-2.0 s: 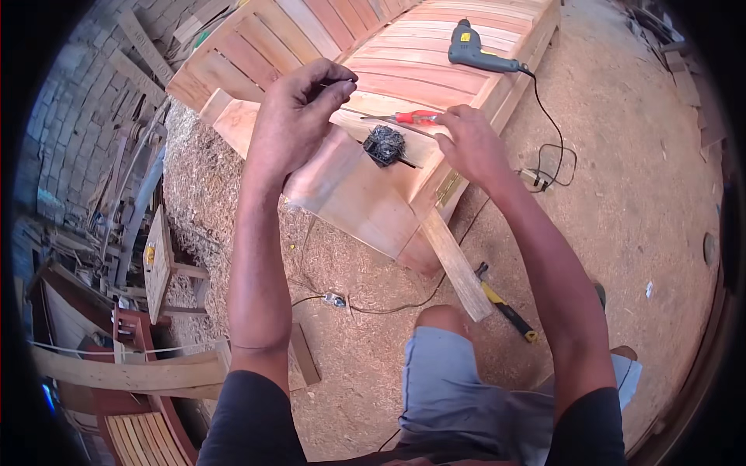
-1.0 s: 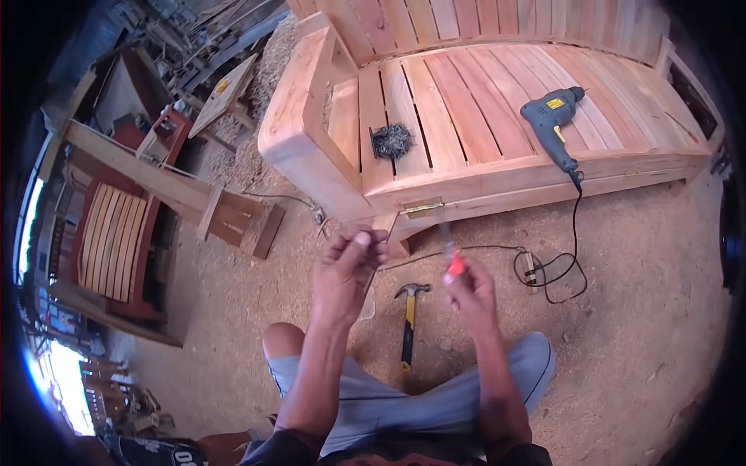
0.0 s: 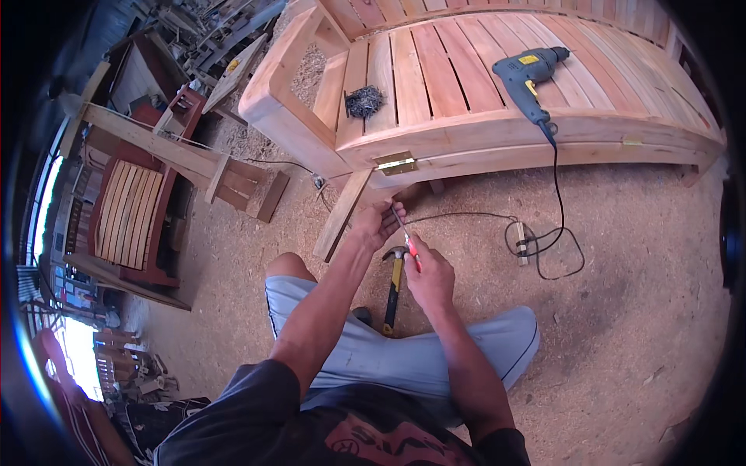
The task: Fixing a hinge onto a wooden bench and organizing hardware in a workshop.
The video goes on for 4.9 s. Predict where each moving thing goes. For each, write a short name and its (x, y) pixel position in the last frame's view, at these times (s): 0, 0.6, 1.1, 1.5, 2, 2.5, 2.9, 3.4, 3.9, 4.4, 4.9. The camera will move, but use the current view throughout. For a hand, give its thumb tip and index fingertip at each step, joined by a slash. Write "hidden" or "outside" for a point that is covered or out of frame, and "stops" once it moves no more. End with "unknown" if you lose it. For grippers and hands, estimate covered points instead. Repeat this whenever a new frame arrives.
red-handled screwdriver: (410, 245) (397, 222) (396, 220) (396, 216) (400, 221) (408, 217) (401, 217) (408, 219) (403, 215) (395, 218) (394, 213)
left hand: (387, 198)/(395, 201) (394, 178)/(401, 176) (395, 177)/(402, 176) (394, 183)/(401, 179) (399, 182)/(401, 176) (404, 181)/(403, 181) (402, 183)/(404, 180) (403, 186)/(404, 178) (404, 185)/(402, 178) (396, 188)/(396, 179) (401, 187)/(402, 179)
right hand: (408, 254)/(415, 231) (394, 237)/(403, 215) (393, 233)/(402, 211) (393, 228)/(402, 210) (400, 232)/(408, 215) (406, 227)/(416, 217) (397, 227)/(408, 211) (409, 226)/(415, 215) (416, 224)/(409, 217) (393, 226)/(405, 210) (391, 226)/(402, 208)

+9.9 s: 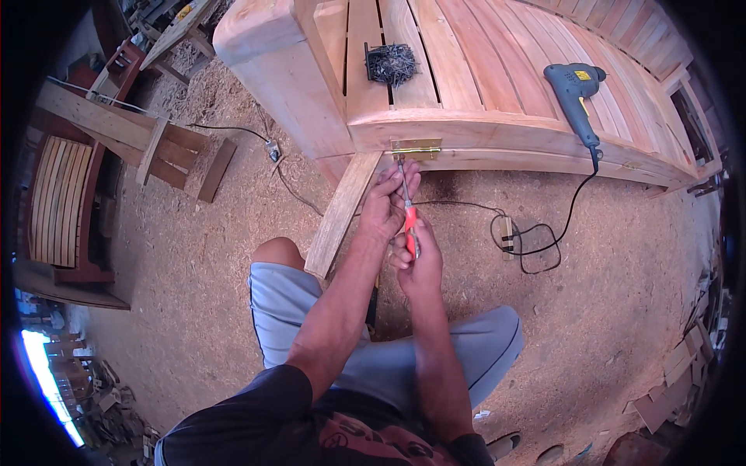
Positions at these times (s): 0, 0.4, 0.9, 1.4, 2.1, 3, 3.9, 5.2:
right hand: (407, 225)/(423, 203) (404, 225)/(417, 205) (416, 218)/(407, 207) (402, 218)/(413, 200) (404, 219)/(420, 203) (407, 216)/(416, 197) stops

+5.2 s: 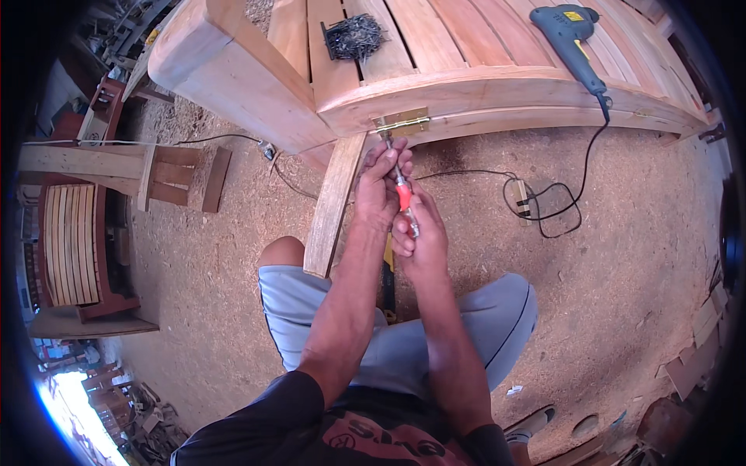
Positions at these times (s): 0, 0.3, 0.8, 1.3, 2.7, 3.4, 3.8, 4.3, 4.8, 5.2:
red-handled screwdriver: (403, 192) (398, 192) (394, 190) (396, 192) (396, 185) (392, 186) (393, 192) (399, 196) (395, 193) (392, 181)
left hand: (391, 154)/(389, 145) (390, 154)/(389, 144) (388, 153)/(385, 146) (383, 152)/(380, 146) (385, 160)/(408, 183) (381, 158)/(400, 179) (380, 156)/(389, 183) (390, 149)/(401, 178) (377, 153)/(387, 177) (383, 154)/(398, 181)
right hand: (395, 202)/(406, 177) (397, 207)/(408, 181) (392, 209)/(402, 180) (398, 209)/(403, 182) (401, 194)/(420, 165) (396, 196)/(409, 174) (401, 188)/(416, 170) (414, 190)/(425, 178) (401, 194)/(420, 171) (408, 190)/(417, 172)

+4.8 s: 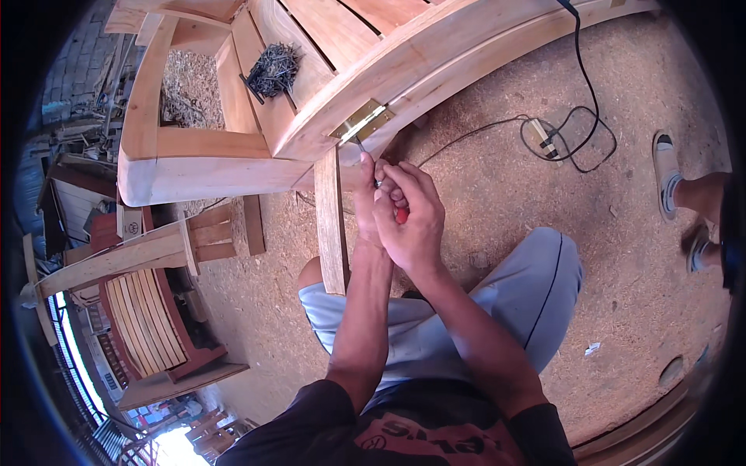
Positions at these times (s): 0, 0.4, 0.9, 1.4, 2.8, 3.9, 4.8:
red-handled screwdriver: (386, 192) (379, 182) (387, 190) (394, 191) (415, 207) (306, 28) (323, 21)
round magnet covered in nails and screws: (273, 70) (273, 70) (273, 70) (273, 70) (273, 70) (274, 73) (328, 48)
left hand: (359, 158)/(377, 178) (362, 159)/(385, 179) (371, 160)/(391, 182) (373, 158)/(396, 180) (391, 178)/(412, 192) (114, 116)/(118, 122) (122, 102)/(133, 114)
right hand: (385, 194)/(395, 164) (393, 187)/(398, 164) (386, 195)/(392, 171) (399, 192)/(402, 170) (411, 219)/(409, 186) (273, 89)/(282, 32) outside/(301, 28)

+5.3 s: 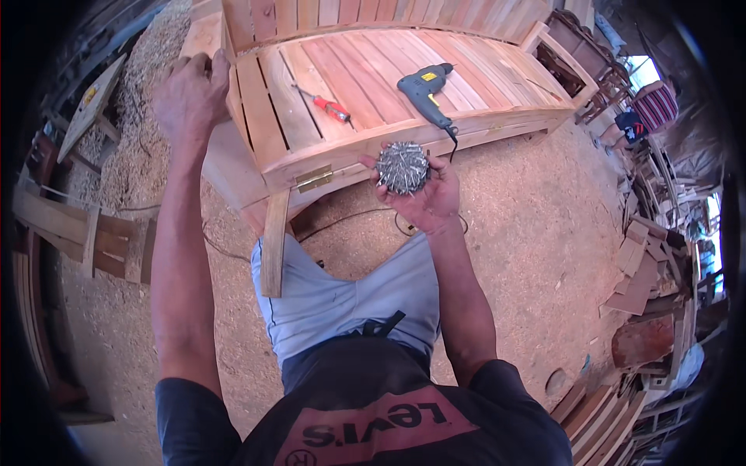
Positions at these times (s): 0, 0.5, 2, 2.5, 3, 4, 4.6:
round magnet covered in nails and screws: (402, 168) (407, 189) (388, 197) (376, 199) (376, 191) (385, 179) (386, 185)
left hand: (220, 54)/(202, 65) (324, 161)/(320, 133) (370, 204)/(375, 188) (355, 199)/(363, 195) (359, 183)/(367, 187) (368, 179)/(360, 176) (373, 145)/(367, 147)
right hand: (434, 154)/(385, 142) (436, 174)/(387, 157) (411, 207)/(408, 190) (397, 204)/(392, 196) (398, 191)/(381, 192) (398, 193)/(400, 166) (401, 199)/(402, 174)

